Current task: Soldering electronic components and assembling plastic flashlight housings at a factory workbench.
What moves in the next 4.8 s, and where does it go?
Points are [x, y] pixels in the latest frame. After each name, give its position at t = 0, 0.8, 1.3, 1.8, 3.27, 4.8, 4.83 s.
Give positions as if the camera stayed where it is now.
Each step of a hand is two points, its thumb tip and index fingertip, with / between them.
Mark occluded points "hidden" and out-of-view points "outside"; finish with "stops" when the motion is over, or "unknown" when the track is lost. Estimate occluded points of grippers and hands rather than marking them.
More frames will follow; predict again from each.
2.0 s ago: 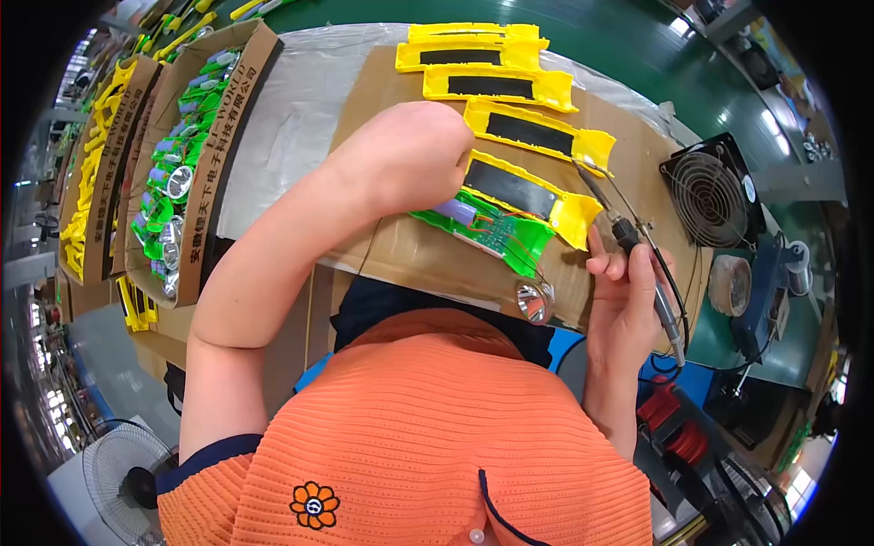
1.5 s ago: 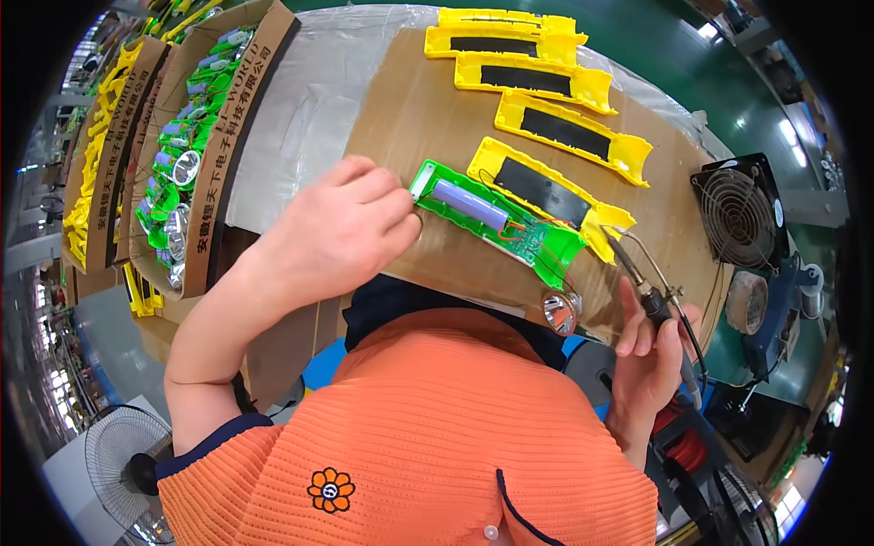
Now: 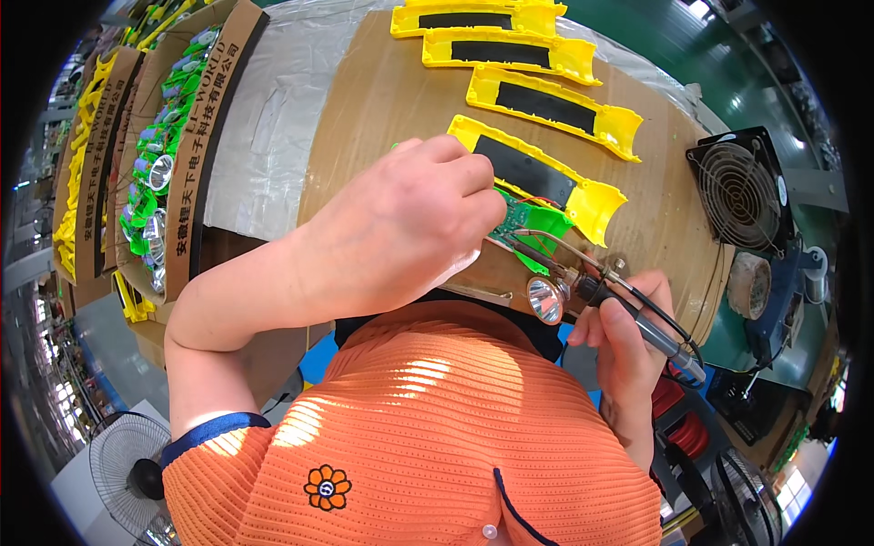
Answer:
soldering iron: [595, 292] [665, 273] [660, 279] [678, 272] [615, 243] [701, 293] [699, 294]
green flashlight housing with circuit board: [516, 222] [516, 222] [516, 222] [516, 222] [494, 210] stops
left hand: [461, 232]/[476, 214] [455, 237]/[476, 221] [454, 237]/[466, 225] [477, 164]/[478, 152] [459, 254]/[471, 242] [479, 157]/[496, 129] [476, 154]/[496, 126]
right hand: [608, 301]/[621, 292] [684, 286]/[681, 277] [681, 286]/[680, 274] [696, 279]/[693, 278] [635, 240]/[644, 229] [719, 311]/[714, 302] [715, 309]/[711, 303]

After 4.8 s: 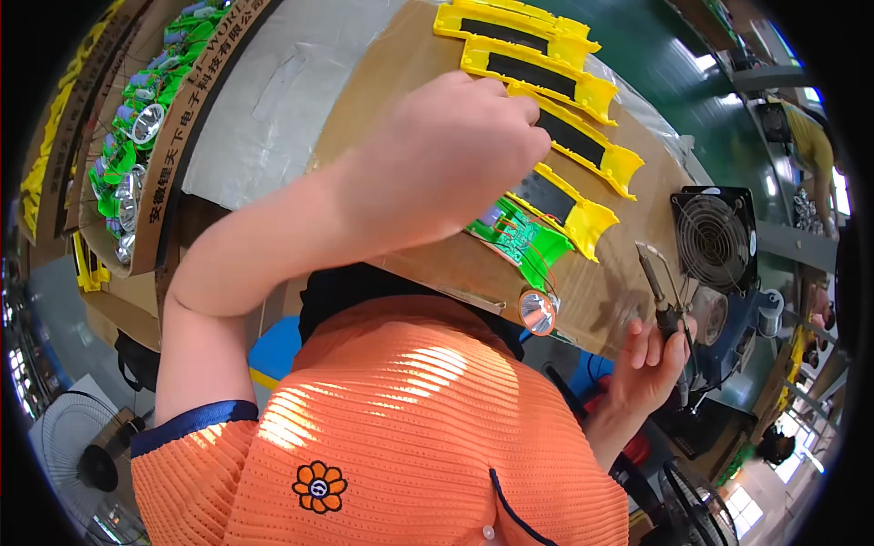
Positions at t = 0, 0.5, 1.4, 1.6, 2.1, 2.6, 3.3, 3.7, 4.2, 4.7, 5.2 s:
soldering iron: [668, 321] [660, 310] [657, 306] [666, 310] [665, 296] [664, 301] [601, 337] [566, 307] [551, 299] [546, 297] [633, 302]
green flashlight housing with circuit board: [505, 227] [512, 260] outside outside outside outside hidden hidden hidden hidden hidden
yellow flashlight housing with black panel: [549, 198] [540, 235] outside outside outside outside hidden hidden hidden hidden hidden
yellow flashlight housing with black panel: [575, 141] [575, 141] [555, 134] [531, 183] [507, 182] stops
yellow flashlight housing with black panel: [537, 75] [543, 79] [552, 85] [543, 132] [486, 118] stops
yellow flashlight housing with black panel: [511, 35] [511, 35] [500, 34] [503, 67] [472, 70] stops
yellow flashlight housing with black panel: [523, 14] [523, 14] outside outside stops
green flashlight housing with circuit board: hidden hidden hidden hidden hidden [110, 45] [466, 237] stops
left hand: [497, 168]/[524, 146] [452, 248]/[515, 217] [541, 131]/[569, 94] [516, 174]/[560, 140] [138, 94]/[163, 65] unknown
right hand: [682, 335]/[677, 330] [671, 324]/[669, 319] [666, 321]/[665, 319] [674, 323]/[657, 342] [678, 309]/[659, 334] [672, 320]/[665, 323] [623, 351]/[626, 336] [582, 320]/[593, 308] [568, 311]/[581, 305] [563, 307]/[577, 304] [650, 315]/[644, 312]

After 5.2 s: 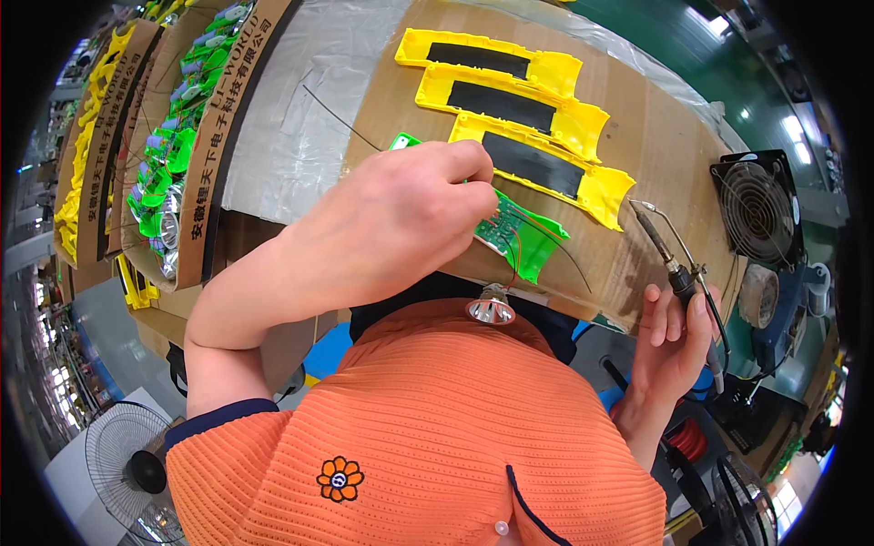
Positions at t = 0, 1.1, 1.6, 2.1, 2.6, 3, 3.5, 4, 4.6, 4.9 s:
soldering iron: [681, 283] [668, 254] [655, 260] [636, 261] [638, 258] [653, 262] [677, 282] [670, 278] [634, 259] [632, 258]
yellow flashlight housing with black panel: [539, 168] [539, 168] [583, 228] stops
left hand: [469, 220]/[476, 211] [478, 176]/[482, 159] [536, 182]/[542, 179] [533, 187]/[536, 189] [531, 187]/[534, 189] [529, 189]/[530, 190] [518, 190]/[519, 186] [519, 194]/[531, 185] [514, 188]/[519, 187] [514, 188]/[516, 187]
right hand: [699, 295]/[693, 293] [684, 268]/[687, 261] [675, 265]/[677, 264] [655, 262]/[662, 260] [655, 257]/[662, 259] [672, 263]/[670, 259] [697, 288]/[694, 286] [686, 288]/[686, 286] [651, 264]/[663, 263] [652, 263]/[661, 262]

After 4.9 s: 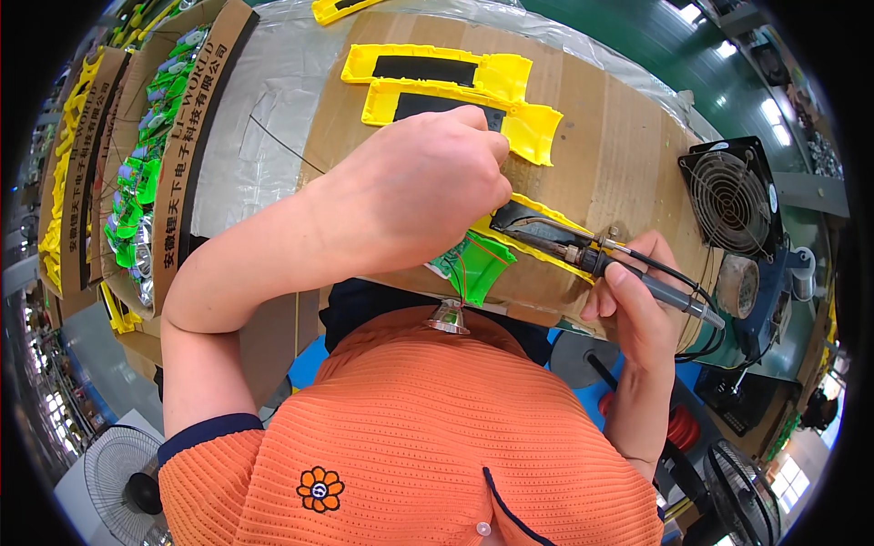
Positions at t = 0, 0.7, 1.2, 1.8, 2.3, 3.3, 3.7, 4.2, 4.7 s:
soldering iron: [594, 261] [645, 270] [641, 275] [636, 275] [648, 290] [620, 289] [651, 294] [643, 231] [655, 251]
yellow flashlight housing with black panel: [539, 233] [539, 233] [539, 233] [539, 233] [548, 242] [569, 266] [569, 266] [558, 209] [505, 181]
green flashlight housing with circuit board: [456, 258] [456, 258] [456, 258] [458, 250] [506, 282] [518, 305] [518, 305] [512, 249] [448, 214]
left hand: [465, 199]/[467, 198] [466, 202]/[469, 198] [463, 206]/[468, 201] [481, 248]/[495, 238] [499, 245]/[502, 241] [512, 249]/[514, 243] [511, 250]/[515, 245] [512, 197]/[509, 194] [489, 319]/[520, 302]
right hand: [614, 265]/[625, 263] [663, 277]/[664, 274] [660, 283]/[661, 282] [657, 282]/[654, 279] [670, 294]/[676, 290] [636, 296]/[651, 292] [671, 304]/[668, 303] [667, 247]/[662, 252] [673, 263]/[671, 265]

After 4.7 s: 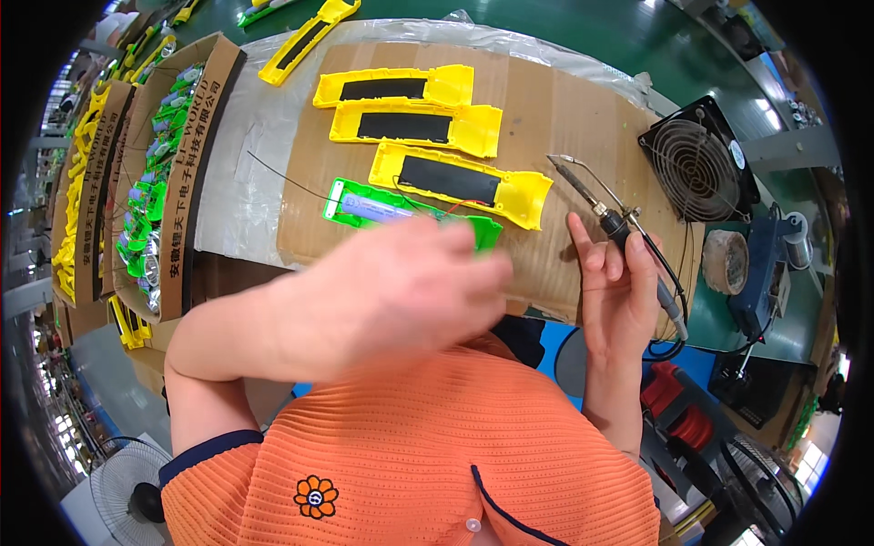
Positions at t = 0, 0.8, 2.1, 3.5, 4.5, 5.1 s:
soldering iron: [616, 228] [626, 265] [534, 292] [635, 251] [642, 247] [645, 232]
yellow flashlight housing with black panel: [457, 182] [457, 182] [457, 182] [443, 163] outside outside
yellow flashlight housing with black panel: [307, 41] [307, 41] [307, 41] [307, 41] [341, 47] [390, 80]
green flashlight housing with circuit board: [410, 213] [410, 213] [410, 213] [467, 195] outside outside
left hand: [446, 306]/[477, 288] [304, 187]/[303, 173] [404, 242]/[413, 231] [373, 188]/[401, 124] [304, 90]/[310, 77] [107, 191]/[110, 182]
right hand: [637, 237]/[635, 240] [644, 277]/[639, 256] [547, 296]/[566, 292] [653, 261]/[651, 274] [653, 257]/[653, 266] [670, 242]/[649, 271]

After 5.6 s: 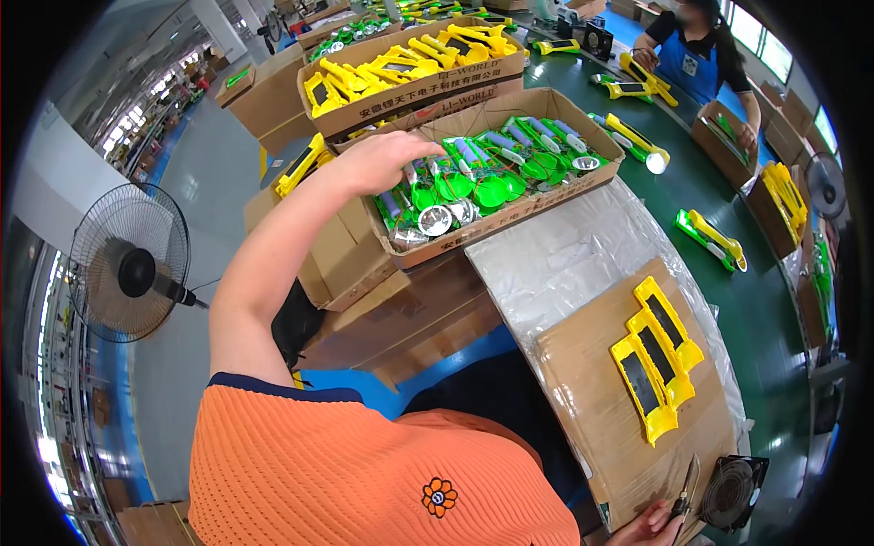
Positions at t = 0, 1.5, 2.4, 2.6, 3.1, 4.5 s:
soldering iron: [680, 506] [640, 488] [629, 468] [629, 468] [660, 500] [657, 486]
yellow flashlight housing with black panel: [643, 386] [643, 386] [643, 386] [643, 386] [643, 386] [644, 441]
green flashlight housing with circuit board: [417, 180] [625, 412] stops
left hand: [400, 168]/[438, 153] [607, 402]/[614, 400] [610, 397]/[613, 392] [611, 397]/[612, 391] [609, 398]/[609, 392] [636, 401]/[637, 402]
right hand: [687, 519]/[667, 524] [648, 499]/[653, 501] [636, 476]/[639, 480] [637, 476]/[640, 479] [668, 512]/[670, 507] [665, 493]/[667, 494]

